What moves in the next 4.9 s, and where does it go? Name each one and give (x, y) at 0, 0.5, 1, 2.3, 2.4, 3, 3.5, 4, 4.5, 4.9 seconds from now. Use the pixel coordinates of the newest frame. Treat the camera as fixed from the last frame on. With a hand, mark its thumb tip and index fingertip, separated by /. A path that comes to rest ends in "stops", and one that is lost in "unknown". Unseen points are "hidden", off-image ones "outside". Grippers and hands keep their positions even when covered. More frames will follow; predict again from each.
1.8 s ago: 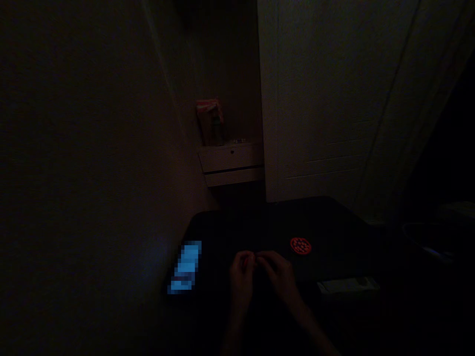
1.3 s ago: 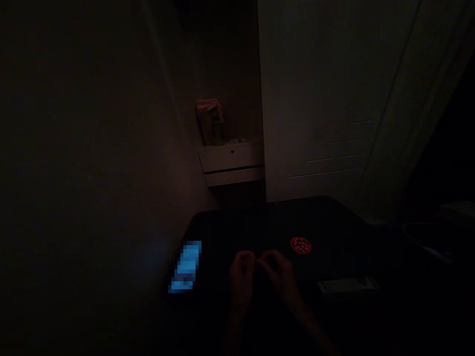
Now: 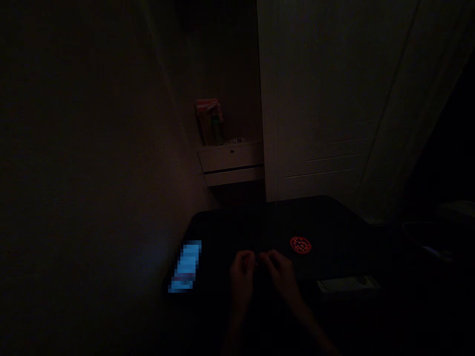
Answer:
right hand: (262, 254)/(260, 263) (263, 254)/(258, 257) (265, 254)/(258, 251) (262, 254)/(258, 259) (261, 255)/(258, 256) stops

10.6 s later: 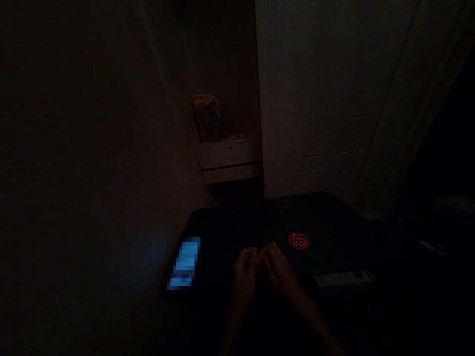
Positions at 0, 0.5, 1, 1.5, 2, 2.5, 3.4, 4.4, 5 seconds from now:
right hand: (263, 253)/(260, 260) (265, 252)/(262, 255) (265, 251)/(262, 250) (266, 251)/(261, 251) (265, 251)/(264, 255) (266, 250)/(263, 255) (275, 244)/(268, 249) (267, 250)/(263, 250) (271, 248)/(266, 246)

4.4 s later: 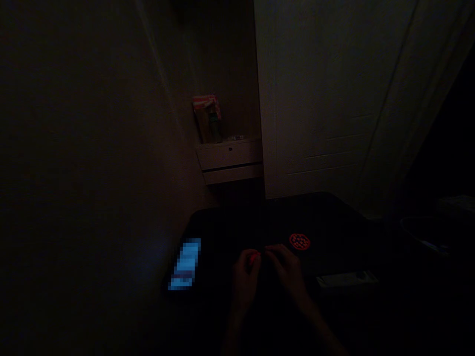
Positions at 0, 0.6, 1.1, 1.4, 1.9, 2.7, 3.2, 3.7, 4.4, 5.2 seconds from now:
right hand: (269, 250)/(265, 251) (272, 248)/(267, 246) (271, 249)/(269, 252) (269, 249)/(271, 252) (274, 252)/(269, 248) (274, 253)/(270, 248) (272, 254)/(268, 249) (272, 254)/(268, 250) (270, 253)/(264, 249) (264, 260)/(262, 262)

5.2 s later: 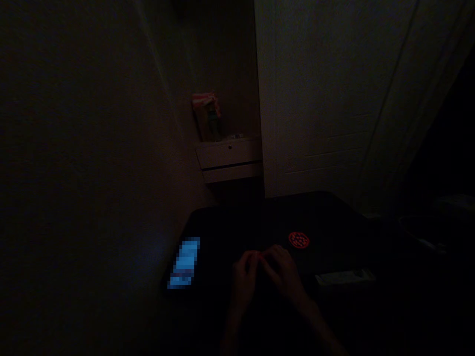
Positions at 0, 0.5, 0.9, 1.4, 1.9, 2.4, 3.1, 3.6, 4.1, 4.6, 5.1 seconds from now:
right hand: (262, 259)/(261, 261) (265, 256)/(263, 259) (266, 255)/(262, 255) (270, 250)/(267, 250) (267, 253)/(264, 252) (264, 255)/(261, 256) (267, 252)/(266, 252) (266, 259)/(257, 254) (263, 260)/(256, 259) (264, 256)/(261, 256) (264, 255)/(265, 259)

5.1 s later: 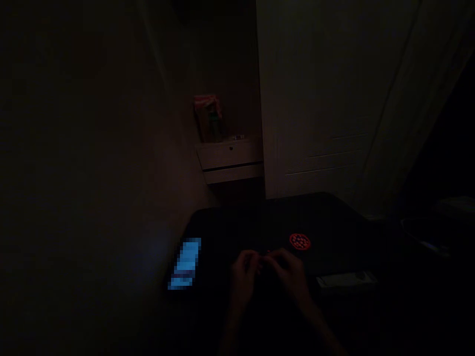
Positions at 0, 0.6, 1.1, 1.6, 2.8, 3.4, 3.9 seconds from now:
right hand: (266, 256)/(266, 260) (270, 253)/(265, 255) (266, 254)/(270, 260) (273, 252)/(268, 259) (273, 252)/(269, 254) (272, 252)/(269, 260) (274, 251)/(267, 249)

